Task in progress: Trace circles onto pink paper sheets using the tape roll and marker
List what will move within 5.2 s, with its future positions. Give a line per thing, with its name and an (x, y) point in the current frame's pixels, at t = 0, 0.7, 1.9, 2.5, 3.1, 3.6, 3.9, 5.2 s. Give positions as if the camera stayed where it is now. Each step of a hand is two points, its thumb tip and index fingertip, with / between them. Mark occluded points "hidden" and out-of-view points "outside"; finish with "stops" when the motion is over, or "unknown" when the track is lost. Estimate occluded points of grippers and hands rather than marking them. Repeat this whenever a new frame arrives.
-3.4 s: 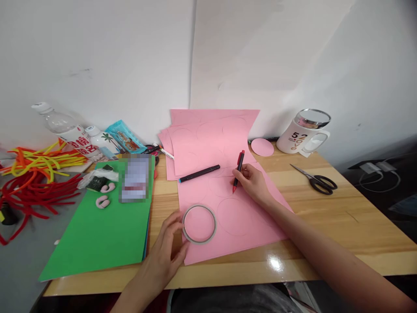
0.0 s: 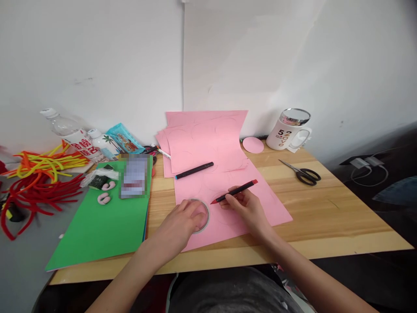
black marker with red ends: (235, 191) (228, 194) (228, 238) (243, 231) (201, 270) (215, 273) (239, 258) (158, 212)
left hand: (195, 224)/(203, 227) (195, 221)/(206, 225) (196, 225)/(207, 220) (195, 226)/(207, 218) (195, 228)/(208, 216) (195, 229)/(208, 217) (196, 225)/(207, 218) (194, 233)/(215, 218)
right hand: (225, 193)/(230, 193) (217, 198)/(223, 198) (215, 241)/(214, 241) (225, 232)/(223, 231) (193, 259)/(183, 257) (208, 262)/(197, 260) (226, 250)/(221, 246) (164, 220)/(163, 219)

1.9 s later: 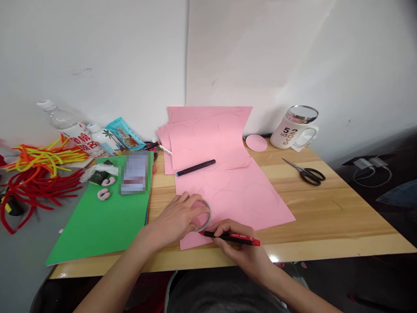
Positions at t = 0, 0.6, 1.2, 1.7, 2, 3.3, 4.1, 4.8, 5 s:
black marker with red ends: (229, 237) (245, 231) (202, 269) (216, 272) (242, 258) (159, 210) (192, 173) (170, 163) (166, 148)
black marker with blue end: (196, 168) (196, 168) (196, 168) (196, 168) (196, 168) (196, 168) (196, 168) (176, 167) (165, 161)
left hand: (197, 223)/(208, 218) (196, 224)/(208, 217) (196, 226)/(209, 215) (196, 227)/(209, 215) (196, 223)/(208, 216) (195, 231)/(216, 217) (205, 231)/(217, 221) (195, 232)/(208, 224) (193, 232)/(208, 220)
right hand: (216, 239)/(215, 240) (227, 231)/(225, 230) (194, 258)/(184, 255) (209, 260)/(197, 259) (228, 249)/(223, 245) (164, 218)/(163, 217) (196, 178)/(194, 178) (178, 166)/(178, 162) (167, 152)/(170, 154)

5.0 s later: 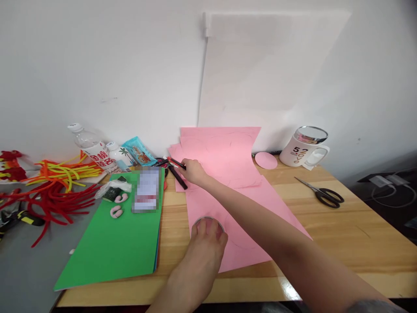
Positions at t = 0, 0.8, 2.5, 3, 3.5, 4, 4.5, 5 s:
white tape roll: (208, 233) (194, 221) (176, 211) stops
black marker with red ends: (179, 164) (302, 207) hidden hidden (271, 148) (242, 182) (236, 185) (308, 193)
pink paper sheet with traced circles: (236, 222) (240, 222) hidden hidden (221, 147) (219, 157) (214, 155) (216, 161)
pink paper sheet: hidden hidden (213, 247) (251, 229) (249, 228) (247, 227) (253, 232) (249, 230)
left hand: (210, 256)/(224, 243) (198, 236)/(197, 239) (200, 187)/(204, 192) (207, 194)/(213, 197) unknown
right hand: (180, 169)/(183, 170) (293, 221)/(299, 220) unknown

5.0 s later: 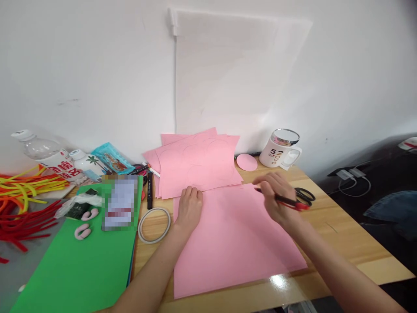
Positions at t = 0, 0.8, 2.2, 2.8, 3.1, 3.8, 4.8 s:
white tape roll: (154, 225) (173, 226) (194, 220) stops
black marker with red ends: (282, 199) (299, 269) (216, 224) (226, 212) (229, 195) (187, 188) (177, 192)
pink paper sheet: (231, 238) (232, 243) (242, 246) stops
left hand: (195, 199)/(201, 200) (174, 241)/(179, 241) (193, 239)/(195, 224) (192, 234)/(202, 220) (199, 235)/(209, 218) (204, 238)/(208, 218) (200, 233)/(208, 216)
right hand: (263, 182)/(253, 189) (274, 254)/(267, 237) (207, 215)/(200, 211) (210, 201)/(204, 197) (215, 191)/(216, 197) (181, 191)/(185, 182) (175, 197)/(172, 192)

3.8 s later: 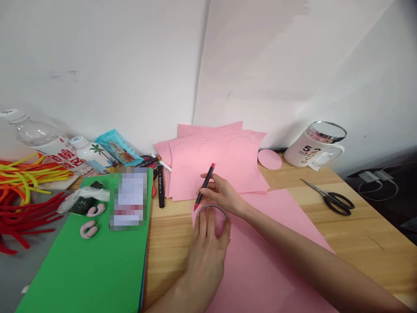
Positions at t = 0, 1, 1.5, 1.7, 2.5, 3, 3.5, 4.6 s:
white tape roll: (212, 222) (212, 221) (212, 221) (212, 222) (215, 224) (216, 225) (216, 225) (218, 228)
black marker with red ends: (205, 186) (193, 190) (219, 181) (233, 185) (250, 201) (262, 219) (280, 264) (246, 310)
left hand: (222, 242)/(227, 220) (217, 236)/(228, 219) (214, 237)/(227, 220) (218, 233)/(227, 221) (218, 235)/(223, 237) (220, 237)/(225, 234) stops
right hand: (199, 190)/(201, 179) (192, 196)/(187, 189) (214, 186)/(215, 176) (227, 188)/(230, 179) (243, 199)/(236, 205) (252, 217)/(248, 219) (265, 258)/(254, 248) (239, 302)/(223, 293)

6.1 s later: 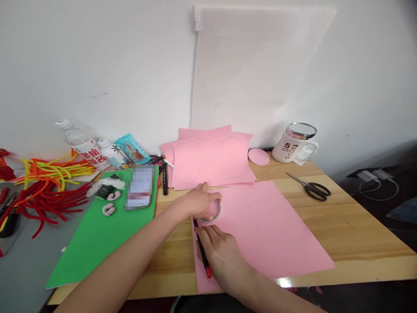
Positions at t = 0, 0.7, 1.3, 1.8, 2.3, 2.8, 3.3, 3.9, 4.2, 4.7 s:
white tape roll: (207, 207) (208, 208) (206, 209) (205, 212) (206, 207) (206, 204) (203, 205) (222, 203) (228, 204) (229, 202)
black marker with red ends: (202, 249) (268, 214) (185, 184) (178, 197) (187, 178) (228, 172) (259, 190) (251, 190) (256, 188) (257, 184)
left hand: (209, 220)/(219, 204) (205, 212)/(216, 208) (206, 222)/(217, 204) (207, 227)/(216, 205) (208, 224)/(213, 209) (203, 214)/(216, 213) (199, 215)/(203, 224) (220, 218)/(221, 222) (230, 219)/(232, 217) (229, 220)/(234, 219)
right hand: (210, 247)/(196, 239) (254, 214)/(251, 214) (187, 189)/(184, 185) (180, 200)/(179, 200) (187, 181)/(188, 179) (225, 172)/(227, 172) (257, 187)/(256, 193) (246, 183)/(238, 188) (252, 179)/(241, 182) (255, 178)/(256, 192)

